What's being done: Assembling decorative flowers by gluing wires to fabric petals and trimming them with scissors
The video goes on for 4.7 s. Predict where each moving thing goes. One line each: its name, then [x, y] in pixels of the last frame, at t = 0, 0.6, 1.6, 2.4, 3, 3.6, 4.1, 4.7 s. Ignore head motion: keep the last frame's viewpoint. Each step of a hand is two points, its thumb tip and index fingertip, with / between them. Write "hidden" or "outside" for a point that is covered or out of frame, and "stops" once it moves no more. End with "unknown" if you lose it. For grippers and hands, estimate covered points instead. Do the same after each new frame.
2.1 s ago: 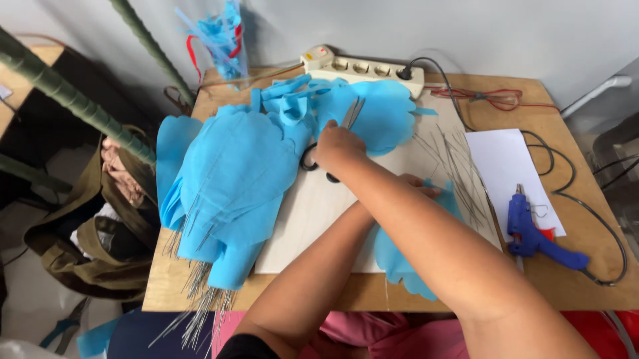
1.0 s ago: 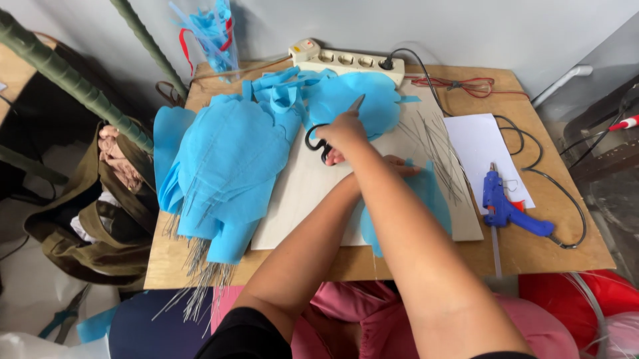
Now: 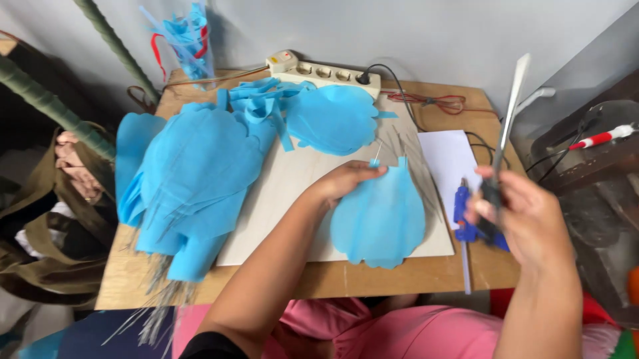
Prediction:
black-handled scissors: [498, 165] [489, 199] [425, 289] [431, 280] [474, 240] [407, 296] [482, 229] [503, 251]
blue fabric petal with two wires: [378, 217] [378, 220] [413, 231] [369, 174] [361, 167] [384, 183] [418, 211] [426, 237]
left hand: [381, 170]/[381, 178] [394, 184]/[383, 200] [394, 280]/[415, 264] [354, 236]/[366, 228] [391, 237]/[393, 222] [395, 244]/[399, 249] [414, 291]/[417, 230] [402, 223]/[403, 207]
right hand: [480, 210]/[481, 170] [468, 229]/[467, 202] [415, 257]/[432, 258] [424, 271]/[438, 253] [431, 260]/[456, 230] [417, 264]/[426, 264] [434, 248]/[459, 230] [485, 279]/[512, 241]

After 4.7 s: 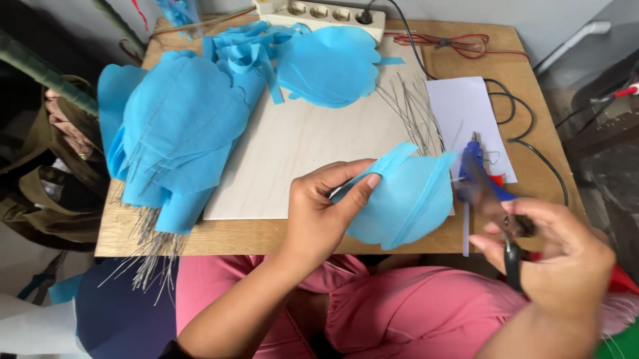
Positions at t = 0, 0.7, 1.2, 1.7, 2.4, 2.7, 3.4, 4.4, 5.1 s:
black-handled scissors: [499, 217] [481, 212] [481, 212] [498, 297] [442, 313] [420, 272] [453, 273] [450, 261] [436, 210]
blue fabric petal with two wires: [401, 199] [365, 221] [365, 242] [358, 151] [325, 117] [325, 133] [348, 150] [385, 224] [354, 203]
left hand: [375, 183]/[378, 166] [375, 198]/[379, 171] [381, 210]/[383, 180] [371, 200]/[381, 200] [339, 172]/[341, 175] [332, 189]/[340, 192] [351, 205]/[355, 212] [356, 205]/[347, 198] [334, 170]/[336, 126]
right hand: [476, 248]/[511, 206] [486, 225]/[506, 200] [502, 229]/[511, 202] [495, 345]/[484, 283] [466, 347]/[444, 317] [443, 332]/[404, 272] [489, 322]/[442, 272] [483, 316]/[435, 267] [437, 246]/[444, 217]

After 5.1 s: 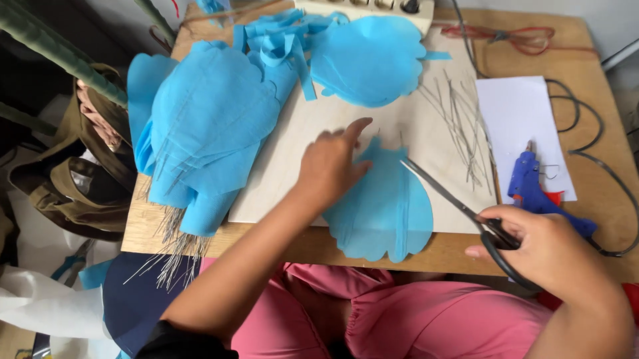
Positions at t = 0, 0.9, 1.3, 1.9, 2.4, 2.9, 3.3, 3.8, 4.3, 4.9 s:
black-handled scissors: [474, 217] [432, 203] [468, 196] [446, 182] [467, 186] [491, 196] [479, 192] [473, 190] [470, 189] [461, 186]
blue fabric petal with two wires: [381, 204] [375, 203] [377, 199] [376, 199] [386, 191] [367, 196] [369, 202] [367, 206] stops
left hand: [361, 167]/[367, 119] [370, 144]/[376, 143] [373, 140]/[376, 141] [377, 140]/[380, 141] [393, 154]/[394, 152] [393, 155]/[402, 143] [400, 160]/[410, 154] [401, 161]/[412, 152] [400, 160]/[385, 171] [400, 159]/[383, 170]
right hand: [472, 259]/[483, 226] [443, 233]/[444, 209] [479, 226]/[478, 202] [459, 206]/[457, 190] [472, 214]/[477, 190] [483, 222]/[499, 188] [473, 212]/[484, 183] [464, 219]/[477, 183] [460, 215]/[475, 183] [451, 208]/[470, 193]

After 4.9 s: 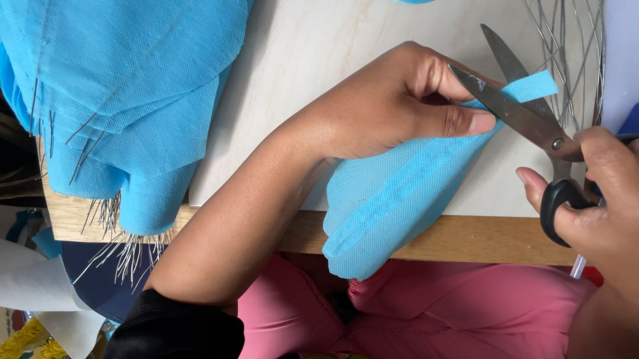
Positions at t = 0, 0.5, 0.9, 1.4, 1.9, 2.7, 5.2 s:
black-handled scissors: [554, 141] [553, 140] outside outside [577, 154] [591, 168] hidden
blue fabric petal with two wires: [395, 194] [389, 188] [436, 163] [391, 177] [400, 177] [401, 175] [379, 197]
left hand: [485, 127]/[441, 147] [474, 122]/[487, 118] [447, 101]/[470, 89] [462, 127]/[479, 100] [466, 129]/[466, 110] [459, 118]/[462, 100] [454, 119]/[443, 132]
right hand: [525, 174]/[569, 156] [534, 168]/[574, 159] [588, 165]/[638, 146] [587, 191]/outside [552, 196]/[612, 138] [581, 195]/[609, 161] unknown

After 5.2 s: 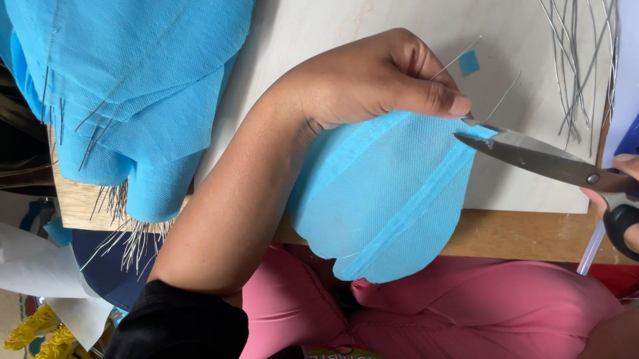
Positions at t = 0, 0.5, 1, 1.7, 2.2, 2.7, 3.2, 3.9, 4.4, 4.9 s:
black-handled scissors: hidden [594, 175] [592, 159] [592, 158] [589, 172] [587, 171] outside outside outside [534, 354]
blue fabric petal with two wires: [384, 189] [383, 189] [414, 187] [419, 188] [407, 191] [406, 191] [486, 176] outside [398, 246] [375, 217]
left hand: [465, 111]/[452, 124] [468, 110]/[436, 127] [473, 99]/[427, 128] [476, 103]/[491, 93] [473, 122]/[486, 108] [473, 124]/[483, 113] [523, 132]/[551, 103] outside/[418, 218] [505, 330]/[488, 277] outside/[503, 235]

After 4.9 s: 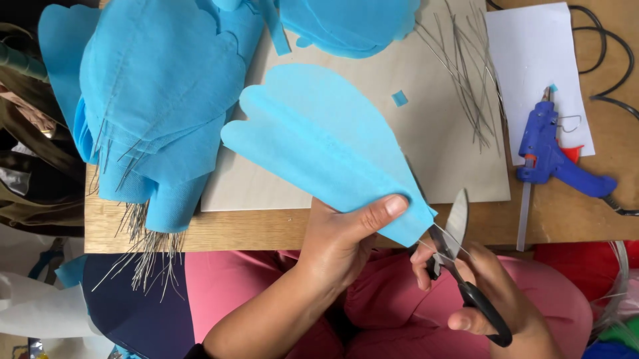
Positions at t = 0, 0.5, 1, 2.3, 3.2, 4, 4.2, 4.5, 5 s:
black-handled scissors: [449, 259] [442, 249] [442, 243] [464, 223] [578, 236] [447, 251] [482, 222] [555, 225] [555, 220]
blue fabric petal with two wires: [321, 150] [344, 125] [357, 138] [367, 135] [348, 166] [345, 149] [321, 163] [395, 148] [392, 162]
left hand: [406, 207]/[397, 162] [408, 198]/[407, 178] [416, 199]/[418, 189] [417, 202]/[420, 187] [422, 217]/[415, 192] [402, 203]/[402, 181] [412, 221]/[405, 193] [430, 237]/[424, 203] [437, 239]/[433, 206]
right hand: [452, 320]/[421, 255] [433, 304]/[412, 248] [422, 297]/[413, 240] [439, 276]/[431, 226] [500, 256]/[521, 217] [436, 299]/[427, 250] [459, 272]/[449, 228] [471, 268]/[493, 231] [472, 254]/[492, 215]

